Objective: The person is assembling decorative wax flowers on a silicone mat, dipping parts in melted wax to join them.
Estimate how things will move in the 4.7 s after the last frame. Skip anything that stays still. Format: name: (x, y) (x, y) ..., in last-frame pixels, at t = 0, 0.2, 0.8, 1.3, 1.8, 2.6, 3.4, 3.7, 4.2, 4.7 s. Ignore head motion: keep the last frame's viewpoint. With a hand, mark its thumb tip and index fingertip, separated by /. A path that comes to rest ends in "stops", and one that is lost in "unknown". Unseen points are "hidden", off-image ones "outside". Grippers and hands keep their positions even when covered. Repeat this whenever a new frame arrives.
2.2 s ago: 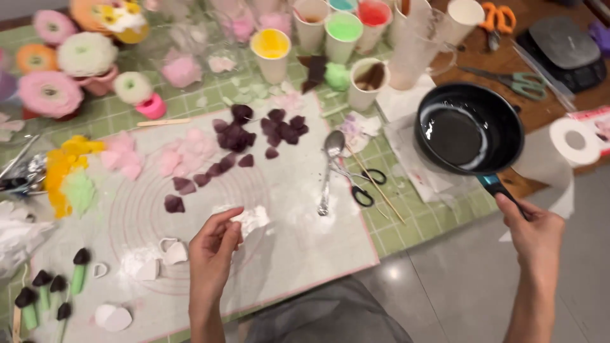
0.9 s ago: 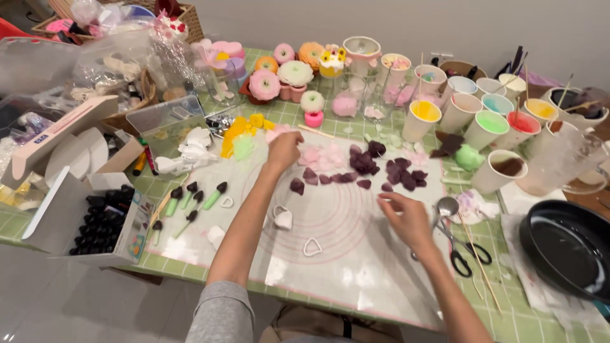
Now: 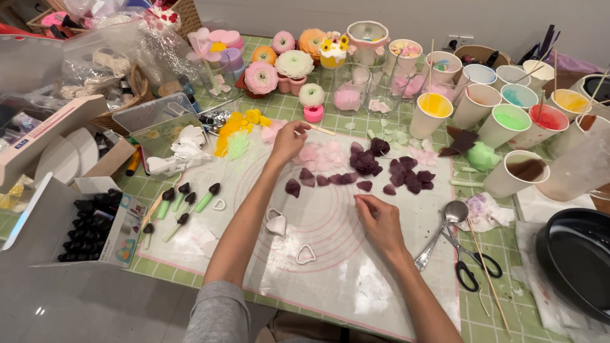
pale pink wax petals: (322, 155) (324, 155) (326, 158) (323, 156) (318, 153) (324, 157) (319, 149) (321, 150) (317, 142) (321, 148)
left hand: (305, 136)/(308, 128) (316, 152)/(317, 138) (329, 164)/(329, 147) (329, 161)/(334, 148) (315, 132)/(313, 127) (318, 172)/(318, 152) (304, 135)/(303, 124) (316, 170)/(311, 158) (316, 169)/(317, 166) (322, 134)/(317, 122)

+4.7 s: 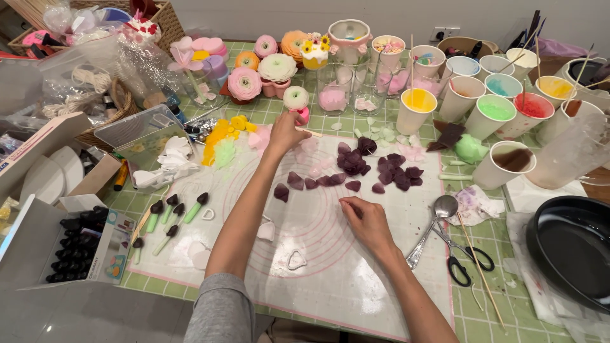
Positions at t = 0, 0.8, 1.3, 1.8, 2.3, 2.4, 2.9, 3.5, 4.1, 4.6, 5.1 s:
pale pink wax petals: (307, 150) (296, 141) (296, 141) (308, 148) (308, 148) (308, 148) (303, 145) (304, 139) stops
left hand: (307, 136)/(302, 124) (328, 161)/(328, 151) (322, 175)/(326, 163) (314, 124)/(315, 121) (322, 125)/(323, 122) (318, 125)/(319, 121) (305, 131)/(304, 128) (332, 122)/(330, 121) (331, 129)/(334, 123) (324, 128)/(331, 123) (330, 127)/(337, 122)

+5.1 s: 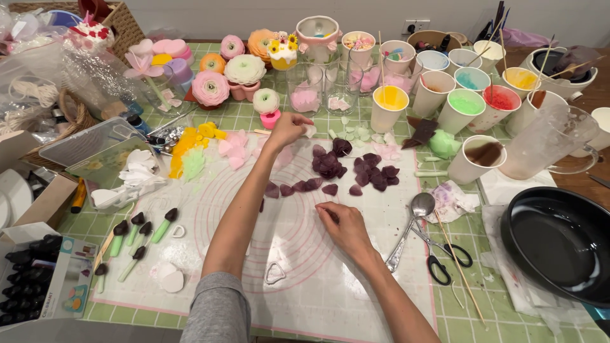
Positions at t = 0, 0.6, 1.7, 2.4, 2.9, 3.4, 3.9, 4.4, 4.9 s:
dark purple wax flower with wick: (341, 147) (341, 147) (343, 141) (353, 164) (364, 185) stops
left hand: (304, 130)/(311, 124) (305, 131)/(311, 125) (330, 133)/(338, 128) (343, 173)/(343, 160) (349, 183)/(354, 170) (351, 180)/(360, 170) (352, 182)/(361, 172) (349, 180)/(353, 172) (347, 182)/(351, 176)
right hand: (320, 211)/(319, 207) (320, 211)/(319, 207) (323, 209)/(321, 205) (346, 195)/(378, 156) (351, 196)/(370, 169) (353, 192)/(372, 170) (350, 194)/(367, 171) (353, 191)/(371, 171) (356, 191)/(372, 170)

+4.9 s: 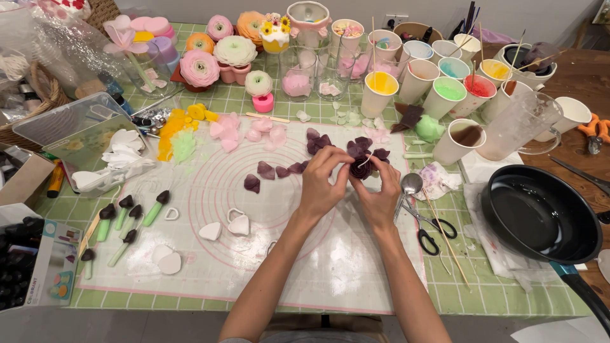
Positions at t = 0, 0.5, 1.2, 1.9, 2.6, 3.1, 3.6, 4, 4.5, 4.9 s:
dark purple wax flower with wick: (361, 167) (361, 163) (364, 163) (290, 136) (226, 134) (236, 135) (292, 146) (341, 174) (351, 173) (349, 174)
left hand: (347, 166)/(350, 160) (362, 175)/(360, 166) (340, 156)/(340, 152) (288, 147)/(283, 137) (243, 136)/(225, 146) (249, 136)/(230, 143) (292, 149)/(287, 140) (327, 181)/(338, 169) (337, 182)/(345, 166) (339, 176)/(343, 163)
right hand: (352, 176)/(368, 155) (355, 174)/(367, 157) (348, 172)/(369, 154) (330, 188)/(348, 152) (334, 180)/(344, 158) (333, 179)/(342, 158) (328, 182)/(334, 164) (322, 190)/(344, 151) (331, 184)/(348, 156) (331, 185)/(347, 157)

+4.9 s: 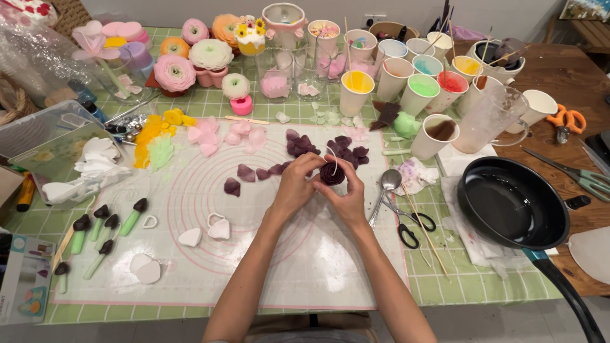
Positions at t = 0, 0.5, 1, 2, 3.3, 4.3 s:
dark purple wax flower with wick: (332, 173) (330, 178) (337, 171) (336, 168) (271, 159) (269, 161)
left hand: (322, 176)/(325, 163) (321, 180)/(330, 163) (315, 165)/(320, 156) (322, 167)/(326, 163) (281, 162)/(274, 149) (324, 205)/(319, 194)
right hand: (314, 185)/(328, 156) (314, 187)/(330, 160) (320, 179)/(338, 156) (323, 176)/(339, 155) (313, 189)/(319, 175) (568, 270)/(551, 277)

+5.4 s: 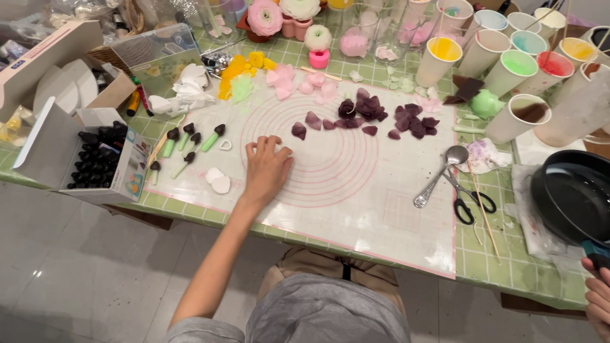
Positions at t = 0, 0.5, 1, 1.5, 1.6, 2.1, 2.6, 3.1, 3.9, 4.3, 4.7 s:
black saucepan: (581, 198) (580, 181) (579, 155) (582, 161) (596, 164) (577, 160) (457, 147) (377, 135) (364, 133) (367, 135) (376, 136)
metal spoon: (442, 172) (442, 172) (442, 172) (442, 172) (442, 172) (431, 138) (294, 121) (279, 141) (282, 151) (286, 156) (288, 157)
left hand: (289, 160)/(290, 154) (279, 148)/(269, 140) (251, 118)/(239, 110) (393, 183)/(383, 153) (425, 190)/(414, 159) (416, 154)/(414, 151) (284, 144)/(288, 142) (268, 163)/(272, 162) (271, 173)/(275, 171) (274, 176)/(278, 175) (275, 178)/(279, 177)

